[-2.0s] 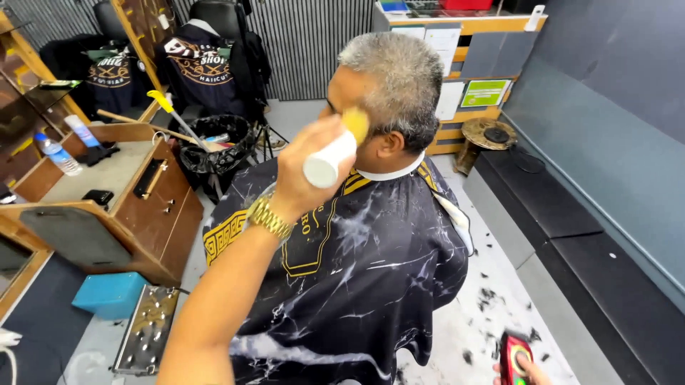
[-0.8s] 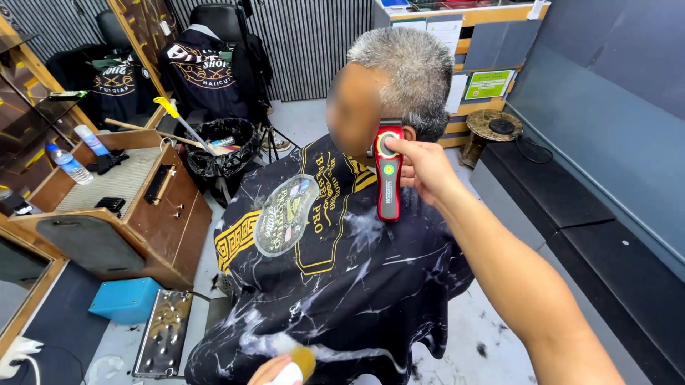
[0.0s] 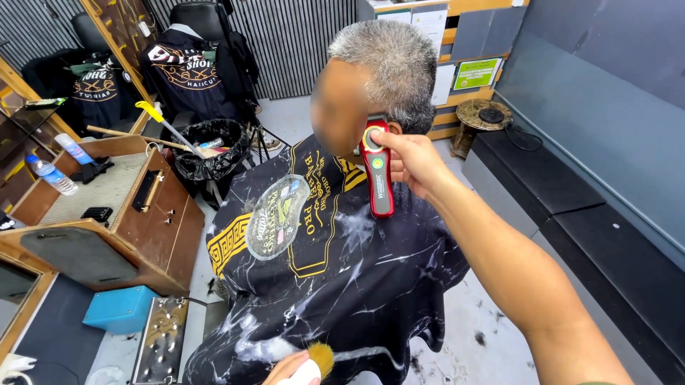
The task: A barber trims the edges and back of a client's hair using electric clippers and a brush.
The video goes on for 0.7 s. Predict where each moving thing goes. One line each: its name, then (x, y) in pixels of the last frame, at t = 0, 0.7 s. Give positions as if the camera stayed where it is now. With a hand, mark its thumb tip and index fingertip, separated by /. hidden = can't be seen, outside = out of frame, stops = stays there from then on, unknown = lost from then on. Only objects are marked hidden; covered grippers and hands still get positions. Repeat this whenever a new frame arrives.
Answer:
red electric hair clippers: (378, 167) (392, 157)
right hand: (372, 135)/(374, 148) (388, 130)/(386, 140)

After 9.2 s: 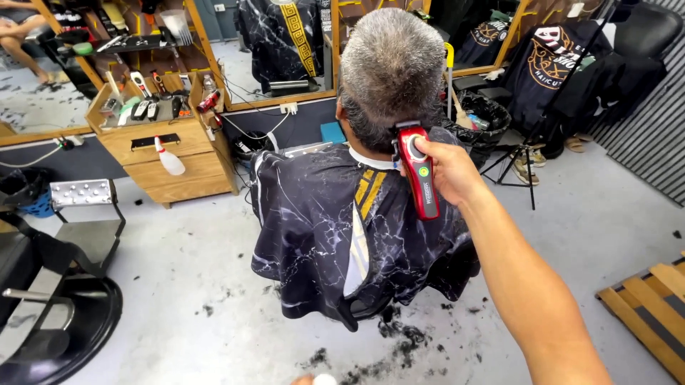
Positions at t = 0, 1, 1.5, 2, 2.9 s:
red electric hair clippers: (418, 171) (436, 164) (434, 158) (418, 161) (357, 154)
white-handled neck brush with yellow bristles: hidden (413, 289) (401, 293) (379, 299) (327, 297)
cape-draped barber chair: (364, 283) (404, 283) (402, 274) (394, 270) (345, 279)
right hand: (412, 144)/(409, 153) (427, 139)/(423, 149) (426, 136)/(420, 146) (404, 137)/(400, 147) (343, 133)/(345, 141)

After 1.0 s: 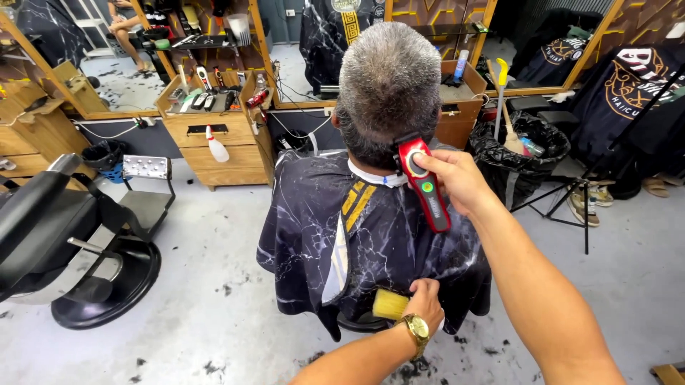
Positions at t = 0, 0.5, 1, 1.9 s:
red electric hair clippers: (424, 184) (423, 177) (406, 177) (343, 162)
white-handled neck brush with yellow bristles: (398, 308) (386, 309) (360, 309) (310, 297)
cape-draped barber chair: (377, 299) (377, 290) (369, 284) (318, 283)
left hand: (433, 311)/(423, 307) (419, 310)/(413, 311) (389, 308)/(381, 306) (327, 291)/(326, 293)
right hand: (416, 156)/(413, 166) (415, 153)/(411, 163) (392, 151)/(390, 161) (330, 140)/(334, 148)

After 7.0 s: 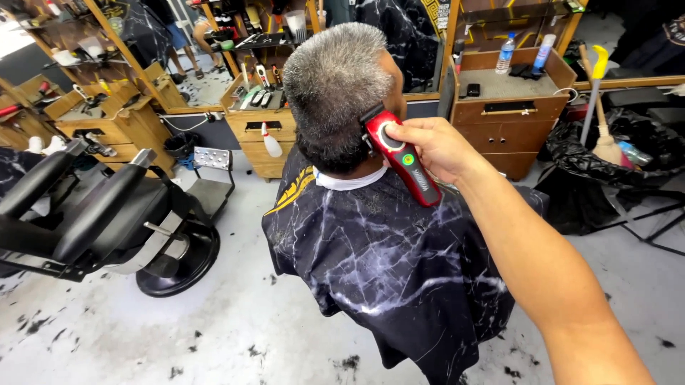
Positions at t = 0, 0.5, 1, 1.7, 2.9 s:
red electric hair clippers: (404, 157) (393, 174) (375, 189) (346, 195) (376, 218)
white-handled neck brush with yellow bristles: hidden hidden (289, 366) (309, 292) (351, 337)
cape-draped barber chair: (391, 299) (391, 299) (391, 299) (377, 302) (384, 318)
right hand: (386, 133)/(386, 142) (376, 148)/(379, 153) (356, 161)/(362, 166) (333, 166)/(346, 170) (372, 190)/(380, 195)

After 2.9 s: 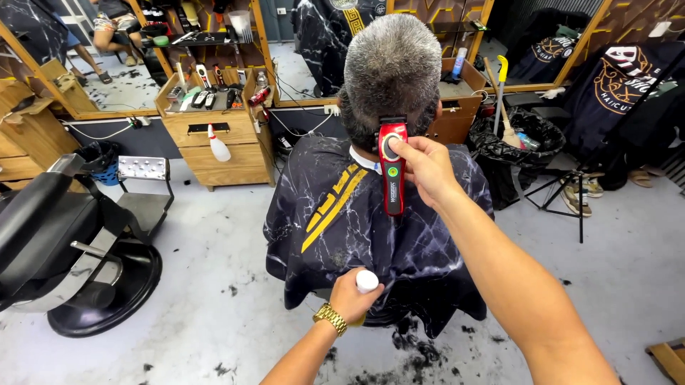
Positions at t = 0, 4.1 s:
cape-draped barber chair: (375, 283) (397, 258)
right hand: (390, 143)/(393, 149) (410, 136)/(412, 142)

